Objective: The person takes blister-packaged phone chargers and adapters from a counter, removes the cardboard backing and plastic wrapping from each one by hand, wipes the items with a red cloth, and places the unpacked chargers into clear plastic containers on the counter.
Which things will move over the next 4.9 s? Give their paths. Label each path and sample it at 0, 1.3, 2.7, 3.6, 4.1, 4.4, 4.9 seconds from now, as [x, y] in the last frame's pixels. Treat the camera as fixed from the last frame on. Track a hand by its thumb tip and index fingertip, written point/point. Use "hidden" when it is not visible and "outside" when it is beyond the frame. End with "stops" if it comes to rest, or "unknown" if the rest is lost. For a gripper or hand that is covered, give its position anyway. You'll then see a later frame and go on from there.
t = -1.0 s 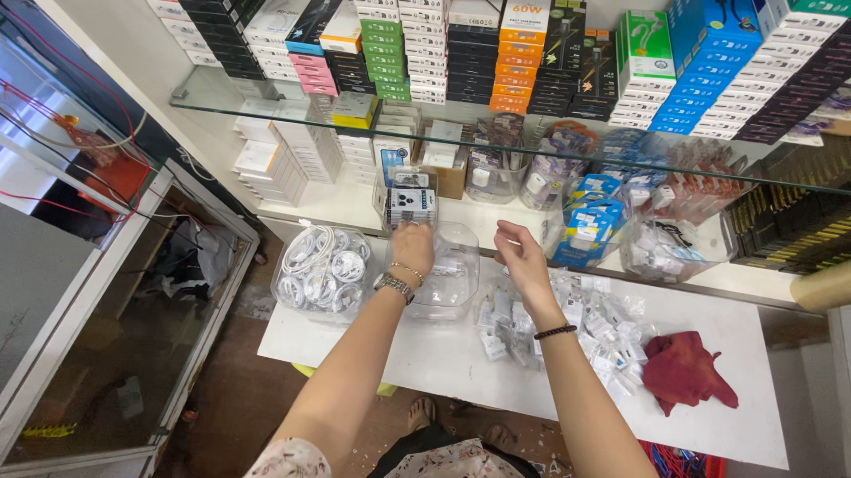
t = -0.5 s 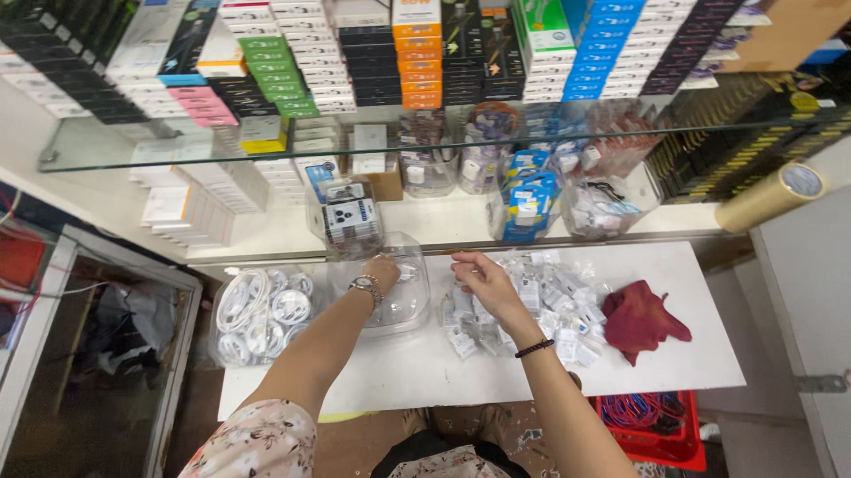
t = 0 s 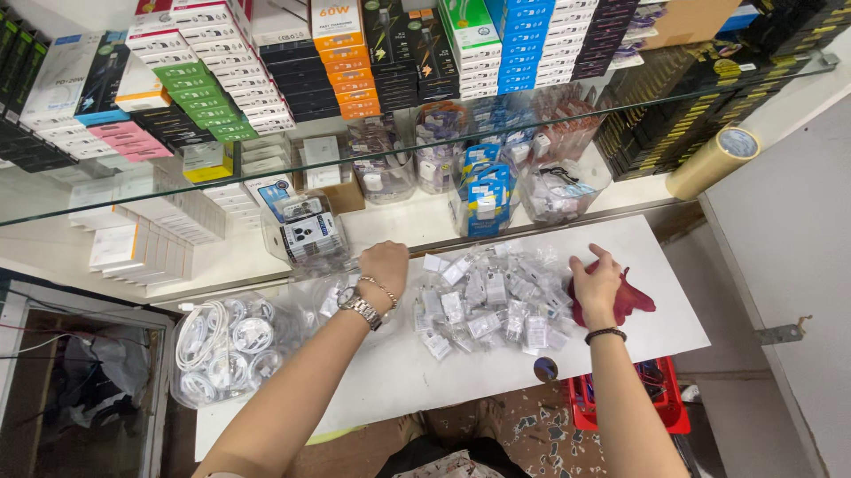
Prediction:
red cloth: [614, 295] [511, 230] [621, 240] [601, 296] stops
white charger in plastic wrap: hidden [483, 260] [491, 266] [402, 255] [378, 279] [366, 292] [346, 312]
left hand: [395, 260]/[396, 262] [470, 254]/[473, 237] [490, 273]/[485, 259] [404, 245]/[408, 233] [349, 281]/[347, 282] [355, 276]/[352, 275] [502, 265]/[484, 283]
right hand: [571, 258]/[593, 244] [500, 224]/[513, 205] [599, 230]/[630, 226] [415, 233]/[409, 210] [412, 254]/[407, 243] [448, 250]/[443, 240] [501, 282]/[520, 275]

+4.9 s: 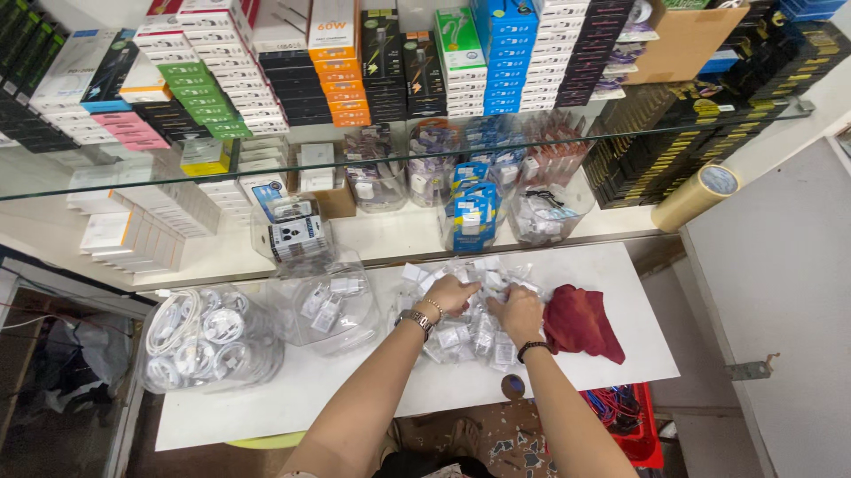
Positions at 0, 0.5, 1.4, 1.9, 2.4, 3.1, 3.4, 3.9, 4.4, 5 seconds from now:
red cloth: [582, 323] [567, 317] [536, 263] [562, 268] [584, 317] stops
white charger in plastic wrap: hidden [483, 283] [499, 287] [495, 302] [486, 285] [380, 250] [354, 267] hidden hidden hidden
left hand: [485, 282]/[466, 299] [469, 258]/[492, 258] [488, 261]/[506, 259] [497, 274]/[516, 282] [501, 300]/[488, 256] [383, 248]/[383, 240] [342, 250]/[344, 261] [356, 282]/[338, 283] [402, 248]/[385, 260] [505, 276]/[505, 269]
right hand: [483, 299]/[503, 294] [552, 324]/[568, 298] [524, 256]/[542, 245] [557, 254]/[575, 253] [491, 263]/[485, 260] [392, 251]/[386, 244] [368, 242]/[375, 217] [449, 259]/[444, 254] [516, 291]/[528, 274] [536, 286]/[546, 270]

